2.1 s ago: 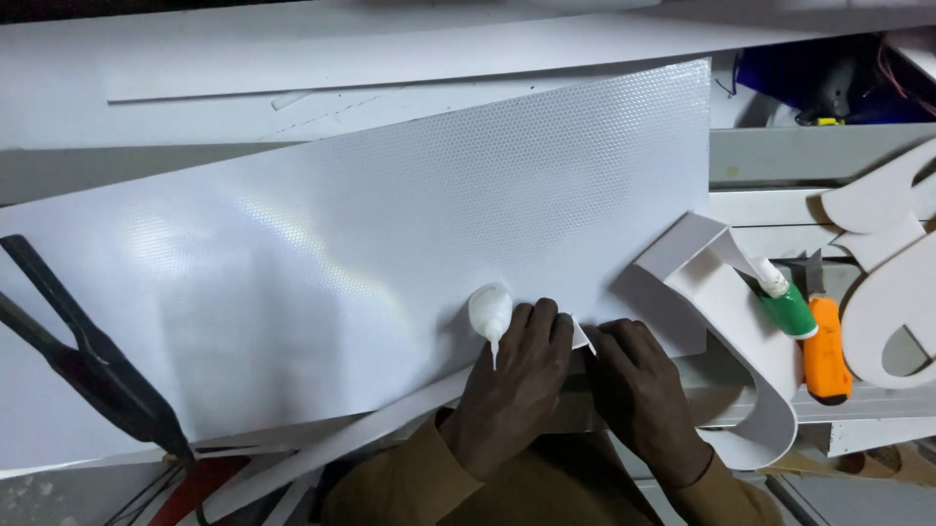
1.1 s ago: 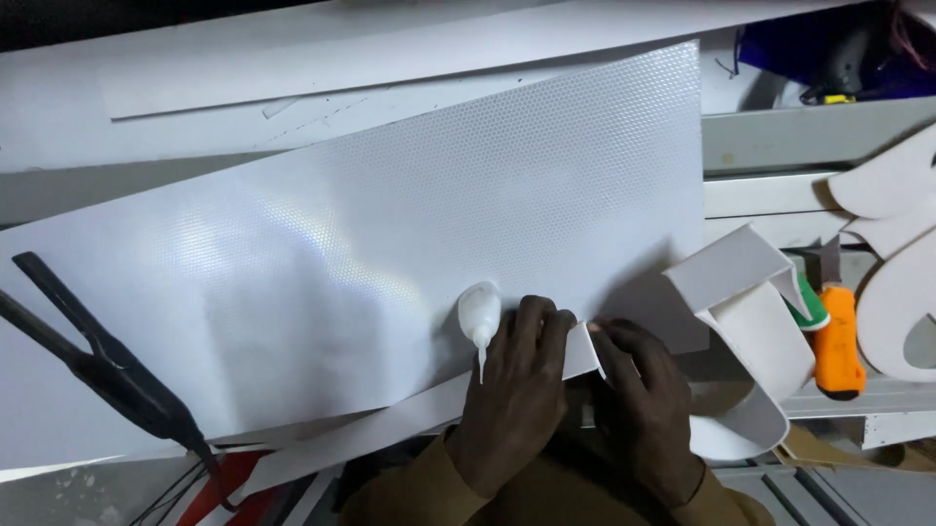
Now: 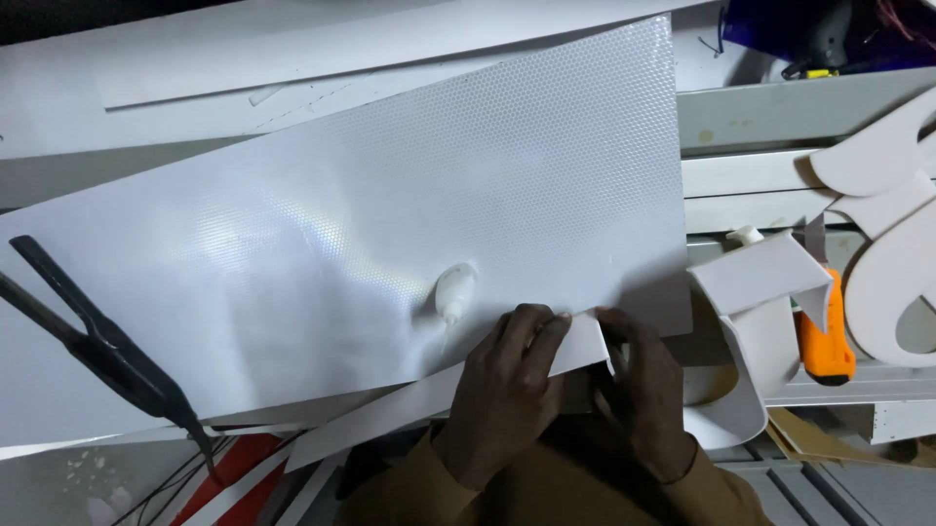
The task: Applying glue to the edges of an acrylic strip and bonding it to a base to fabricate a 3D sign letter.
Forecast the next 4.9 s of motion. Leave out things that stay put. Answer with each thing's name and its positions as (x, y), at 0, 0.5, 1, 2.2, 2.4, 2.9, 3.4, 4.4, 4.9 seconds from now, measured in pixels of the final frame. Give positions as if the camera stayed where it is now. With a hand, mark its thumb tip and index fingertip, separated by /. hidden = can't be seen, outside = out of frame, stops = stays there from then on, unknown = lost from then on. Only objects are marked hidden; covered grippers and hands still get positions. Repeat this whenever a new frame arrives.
white 3D sign letter with attached acrylic strip: (758, 354) (733, 337) (736, 330) (684, 346) (682, 349) (693, 393) (713, 341) (714, 353) (720, 345)
white glue bottle with thin nozzle: (455, 292) (455, 292) (455, 292) (455, 292) (455, 292) (533, 272) (608, 406) (569, 370) (570, 369)
left hand: (540, 365)/(570, 316) (525, 326)/(541, 300) (523, 327)/(532, 319) (495, 334)/(497, 312) (502, 332)/(500, 301) (490, 336)/(486, 359) (494, 320)/(495, 335) (502, 318)/(493, 333) (503, 301)/(490, 328)
right hand: (602, 372)/(603, 314) (575, 326)/(564, 281) (577, 323)/(560, 284) (522, 321)/(519, 267) (491, 337)/(478, 262) (497, 335)/(490, 271) (577, 438)/(615, 436) (548, 387)/(570, 396) (548, 383)/(570, 389)

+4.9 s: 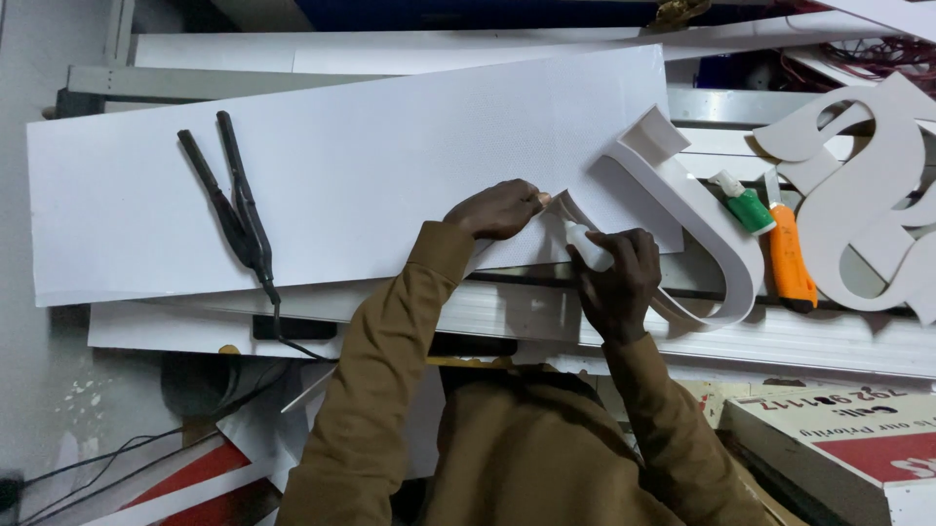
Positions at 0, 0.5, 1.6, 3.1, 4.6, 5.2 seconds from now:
white 3D sign letter with attached acrylic strip: (698, 224) (697, 222) (705, 222) (696, 220) (703, 226) (678, 215)
white glue bottle with thin nozzle: (588, 245) (587, 249) (568, 162) (524, 141) stops
small green spray bottle: (746, 206) (746, 206) (746, 206) (626, 257) (396, 224) (396, 224)
left hand: (543, 196)/(529, 223) (540, 202)/(526, 223) (540, 210)/(550, 211) (543, 204)/(546, 208) (546, 203)/(554, 212) (529, 177)/(535, 181)
right hand: (573, 245)/(590, 236) (572, 250)/(590, 240) (553, 170)/(563, 137) (631, 249)/(603, 256) (569, 200)/(565, 168) (574, 223)/(566, 190)

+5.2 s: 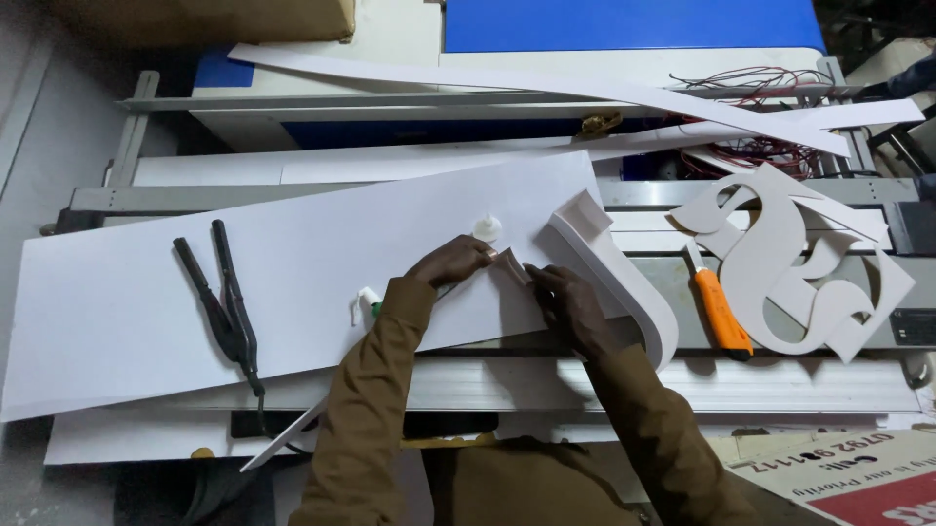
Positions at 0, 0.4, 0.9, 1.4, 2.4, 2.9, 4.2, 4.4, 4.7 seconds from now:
white 3D sign letter with attached acrylic strip: (622, 285) (613, 279) (593, 286) (603, 294) (585, 298) stops
black corded hair straightener: (227, 319) (227, 319) (227, 319) (227, 319) (227, 319) (227, 319) (229, 366) (226, 377) (345, 382)
left hand: (493, 262)/(500, 265) (485, 259)/(487, 269) (485, 258)/(485, 271) (526, 282)/(530, 275) (539, 380)/(550, 366) (506, 359)/(513, 340) (154, 470)/(160, 453) (161, 507)/(181, 491) outside
right hand: (536, 298)/(526, 270) (527, 281)/(521, 266) (639, 287)/(623, 279) (680, 319)/(674, 308) (549, 377)/(534, 384) (515, 355)/(502, 356) (266, 397)/(240, 376) (240, 400)/(208, 357) (264, 404)/(271, 366)

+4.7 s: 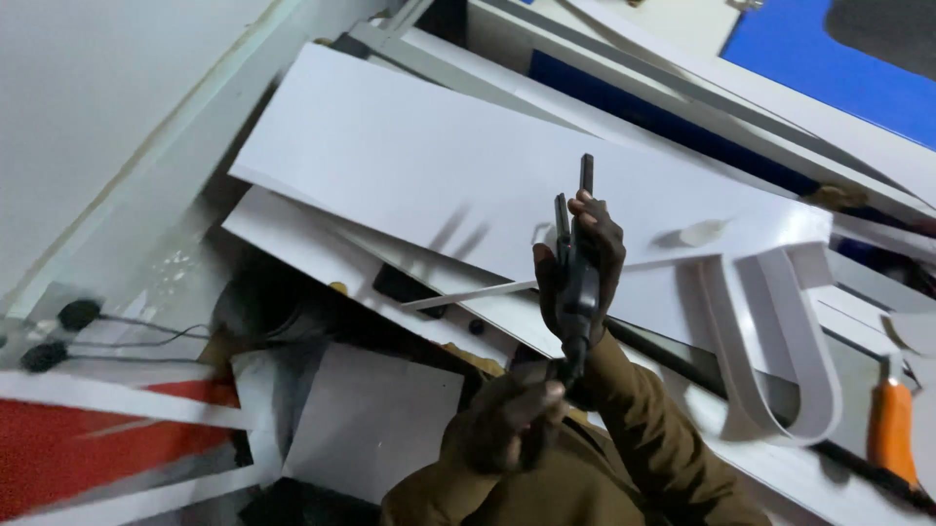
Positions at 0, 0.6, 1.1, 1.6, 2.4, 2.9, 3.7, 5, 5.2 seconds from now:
white 3D sign letter with attached acrylic strip: (763, 336) (756, 341) (745, 357) (748, 371) (747, 378) (746, 379) (747, 385) (745, 397) (744, 389)
black corded hair straightener: (578, 278) outside outside (896, 323) (863, 286) (861, 288) (861, 276) (849, 265) (836, 269)
left hand: (557, 409)/(553, 389) (681, 257)/(684, 241) (720, 274)/(717, 277) (749, 284)/(741, 285) (732, 290)/(737, 289) (732, 289)/(738, 288) (734, 286)/(736, 291) (726, 303)/(739, 292) (751, 296)/(745, 287)
right hand: (547, 251)/(589, 220) outside (934, 362)/outside (841, 290)/outside (820, 279)/(830, 258) (815, 282)/(827, 262) (814, 273)/(824, 259) (803, 283)/(818, 234) (797, 294)/(813, 239)

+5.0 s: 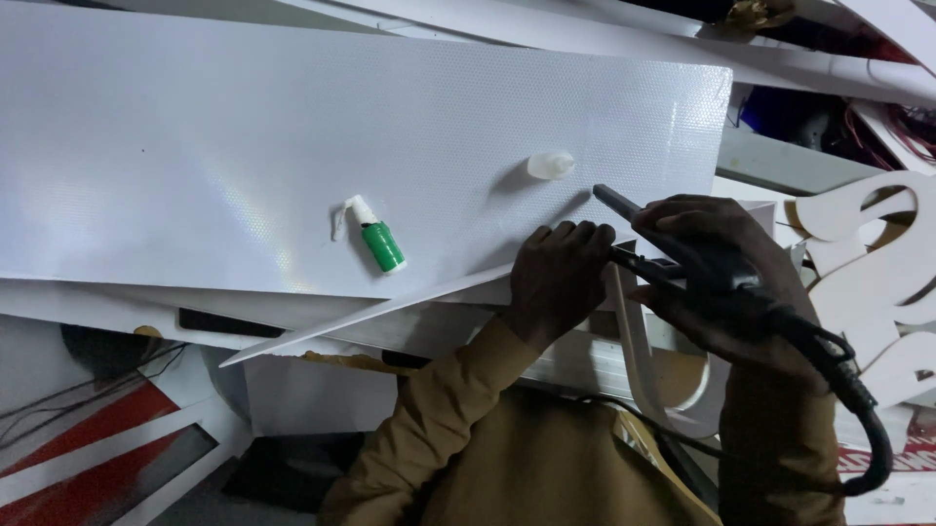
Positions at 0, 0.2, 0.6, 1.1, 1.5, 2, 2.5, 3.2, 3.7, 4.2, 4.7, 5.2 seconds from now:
white 3D sign letter with attached acrylic strip: (632, 336) (630, 331) (642, 327) (651, 324) (663, 333) (664, 334) (662, 337) (667, 340) stops
black corded hair straightener: (702, 270) (688, 262) (690, 259) (663, 233) (669, 219) (677, 228) (662, 225) stops
left hand: (589, 262)/(602, 248) (615, 255)/(606, 243) (616, 260)/(605, 244) (607, 267)/(606, 245) (619, 268)/(616, 244) (626, 273)/(620, 247) (614, 283)/(610, 252) (631, 275)/(623, 266) (630, 278)/(623, 273) (638, 285)/(629, 277) (639, 284)/(629, 271) (610, 292)/(621, 273)
right hand: (643, 301)/(661, 225) (640, 307)/(658, 226) (634, 299)/(645, 241) (634, 312)/(652, 300) (663, 310)/(671, 244) (678, 332)/(702, 262) (680, 305)/(700, 244) stops

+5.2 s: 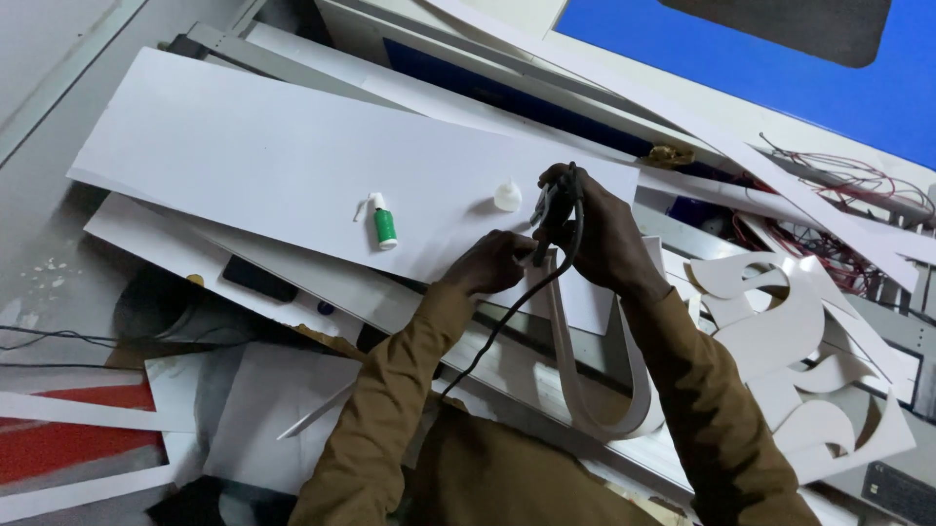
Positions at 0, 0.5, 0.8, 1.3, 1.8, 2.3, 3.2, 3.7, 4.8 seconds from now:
white 3D sign letter with attached acrylic strip: (585, 346) (585, 343) (586, 344) (586, 348) (566, 375) (566, 375) (537, 339) (597, 392) (544, 348)
black corded hair straightener: (556, 206) (557, 203) (558, 202) (560, 202) (547, 241) (440, 233) (363, 181) stops
left hand: (527, 268)/(539, 263) (526, 270)/(540, 263) (521, 267)/(541, 262) (527, 278)/(541, 242) (405, 375)/(417, 390) (167, 263)/(182, 264) (482, 308)/(483, 290) (514, 308)/(534, 294) (532, 274)/(533, 272)
right hand: (547, 228)/(542, 168) (547, 232)/(541, 173) (548, 233)/(541, 174) (550, 232)/(543, 173) (519, 267)/(520, 210) (427, 262)/(420, 210) (427, 213)/(417, 193) (592, 300)/(590, 277) (581, 281)/(574, 269)

